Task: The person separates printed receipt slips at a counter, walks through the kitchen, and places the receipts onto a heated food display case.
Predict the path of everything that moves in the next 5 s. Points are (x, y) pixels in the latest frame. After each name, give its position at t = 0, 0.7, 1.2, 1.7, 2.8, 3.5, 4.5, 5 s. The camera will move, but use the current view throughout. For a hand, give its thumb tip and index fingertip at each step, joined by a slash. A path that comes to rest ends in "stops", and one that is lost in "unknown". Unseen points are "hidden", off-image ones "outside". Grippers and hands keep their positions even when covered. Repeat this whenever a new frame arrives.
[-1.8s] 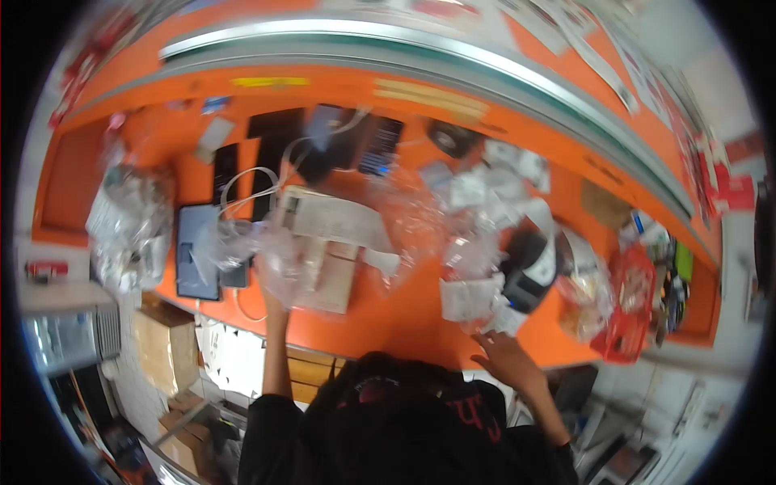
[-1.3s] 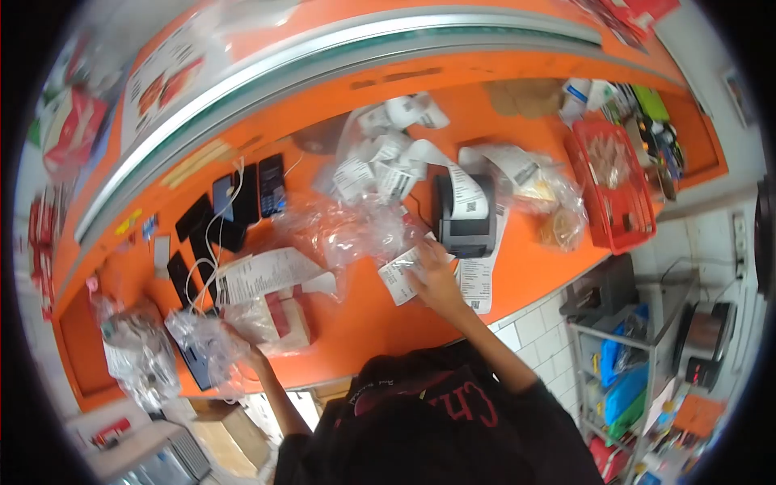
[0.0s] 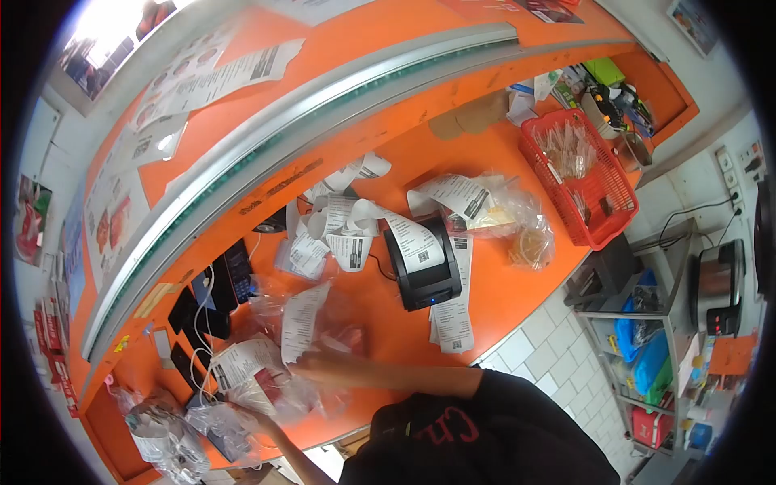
plastic bag with red and beige food box: (242, 388) (242, 363) (247, 383) (247, 399) (252, 399) stops
clear bag with wrapped food and cup: (500, 216) (506, 213) (499, 220) (494, 218) (489, 210) (477, 244) stops
left hand: (232, 400)/(221, 396) (228, 378)/(219, 376) (230, 398)/(227, 395) (227, 407)/(229, 399) (232, 406)/(229, 401) (244, 415)/(241, 412) (283, 452)/(291, 450) (288, 449)/(293, 448)
right hand: (315, 378)/(291, 368) (472, 220)/(470, 206) (471, 229)/(471, 213) (503, 227)/(503, 207) (513, 236)/(523, 208) (413, 277)/(415, 236) (349, 358)/(341, 353) (302, 318)/(283, 307)

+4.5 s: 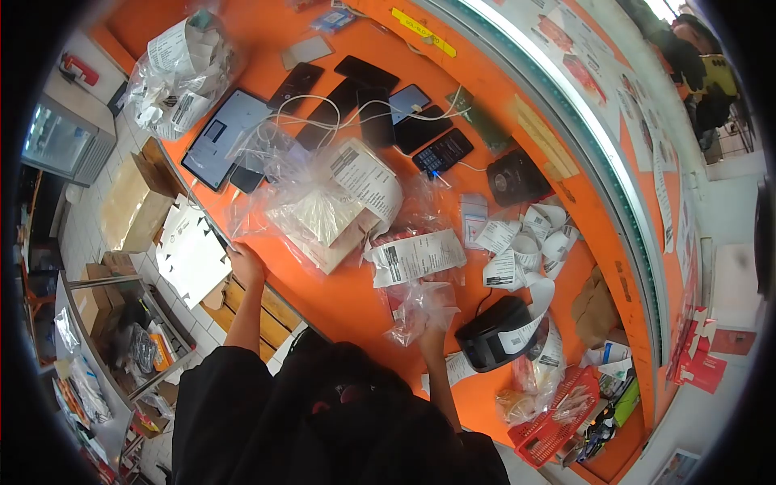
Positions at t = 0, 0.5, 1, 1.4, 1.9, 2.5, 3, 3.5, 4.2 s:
plastic bag with red and beige food box: (325, 209) (325, 209) (325, 209) (325, 209) (325, 209) (325, 209) (325, 209) (326, 203) (516, 105)
plastic bag with red food box and receipt: (416, 276) (536, 328) (698, 167) (687, 149) hidden hidden hidden hidden hidden
right hand: (420, 312)/(421, 301) (562, 329)/(565, 310) unknown

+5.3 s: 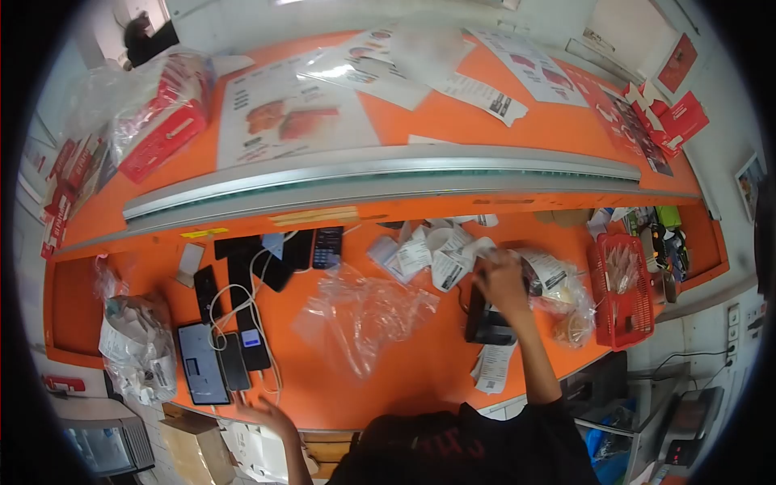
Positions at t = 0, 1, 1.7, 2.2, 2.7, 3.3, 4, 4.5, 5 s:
long printed receipt strip: (449, 255) (459, 280) (398, 344) (333, 399) outside outside outside outside outside
left hand: (261, 394)/(244, 392) (481, 360)/(491, 339) (448, 355)/(456, 344) (311, 398)/(311, 378) outside outside unknown
right hand: (475, 282)/(487, 264) (517, 329)/(525, 314) (436, 383)/(447, 360) (399, 462)/(387, 452) outside outside outside unknown

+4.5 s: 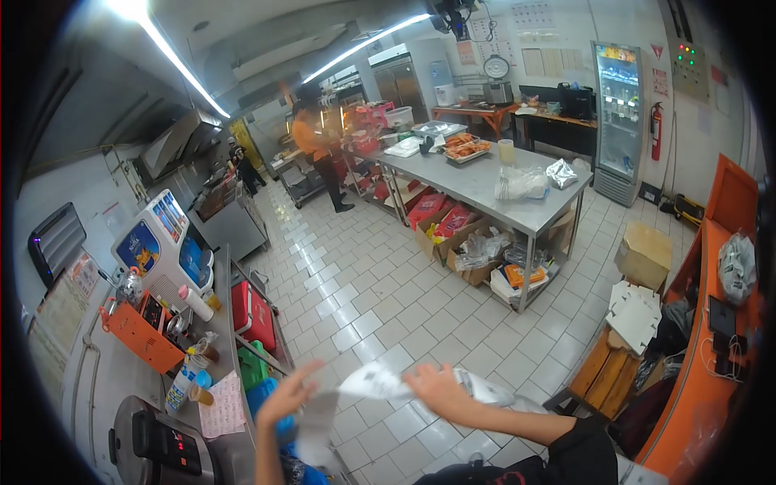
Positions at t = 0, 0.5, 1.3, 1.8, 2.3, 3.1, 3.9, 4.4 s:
long printed receipt strip: (373, 386) (400, 438) outside (648, 481) (676, 453) (671, 437) (681, 437) (685, 440)
left hand: (316, 387)/(318, 370) (375, 439)/(380, 422) (499, 413)/(510, 391) (503, 390)/(502, 381) (626, 436)/(633, 426) (649, 332)/(647, 328) (563, 297)/(559, 292) (561, 300)/(555, 296)
right hand: (423, 392)/(408, 374) (443, 455)/(418, 440) (513, 425)/(519, 409) unknown

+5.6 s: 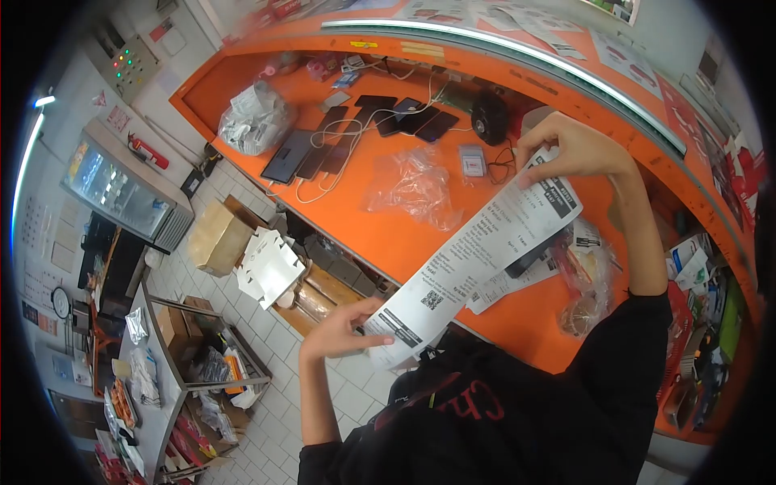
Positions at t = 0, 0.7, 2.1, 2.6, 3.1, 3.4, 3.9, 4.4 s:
long printed receipt strip: (467, 264) (405, 331) (447, 351) (387, 382) (329, 405) (281, 369) (314, 370) (336, 430)
bunch of separated receipt slips: hidden hidden hidden hidden hidden (301, 325) (328, 297) (337, 375)
left hand: (393, 329)/(393, 314) (402, 284)/(414, 294) (423, 325)/(430, 316) unknown
right hand: (529, 186)/(530, 177) (440, 325)/(446, 310) (465, 332)/(459, 332) unknown

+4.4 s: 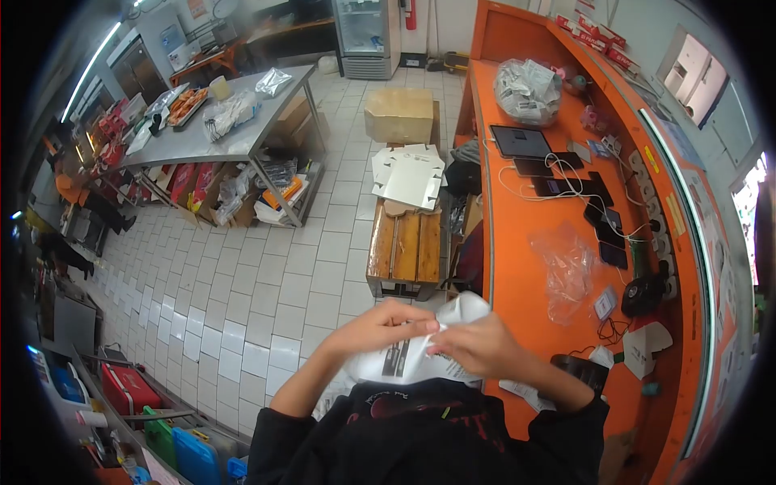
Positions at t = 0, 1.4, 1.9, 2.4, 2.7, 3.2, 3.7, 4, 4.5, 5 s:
long printed receipt strip: (400, 356) (482, 303) (540, 339) (490, 360) (516, 343) (549, 347) (479, 354) (451, 332) (450, 360) (445, 359)
bunch of separated receipt slips: (466, 327) (598, 291) (626, 370) (562, 393) (617, 394) (624, 371) (539, 383) (505, 365) (515, 362) (516, 349)
left hand: (432, 324)/(429, 338) (438, 336)/(435, 315) (508, 318)/(499, 317) (530, 330)/(522, 341) (545, 317)/(545, 312) (509, 342)/(502, 337) (519, 341)/(517, 341) (484, 306)/(482, 313) (499, 355)/(506, 324) (504, 344)/(497, 332)
right hand: (442, 355)/(436, 348) (586, 260)/(582, 252) (628, 345)/(632, 329) (573, 388)/(575, 375) (620, 368)/(621, 357) (626, 343)/(625, 335) (522, 363)/(514, 352) (520, 368)/(511, 354) (522, 356)/(525, 341) (520, 359)/(522, 342)

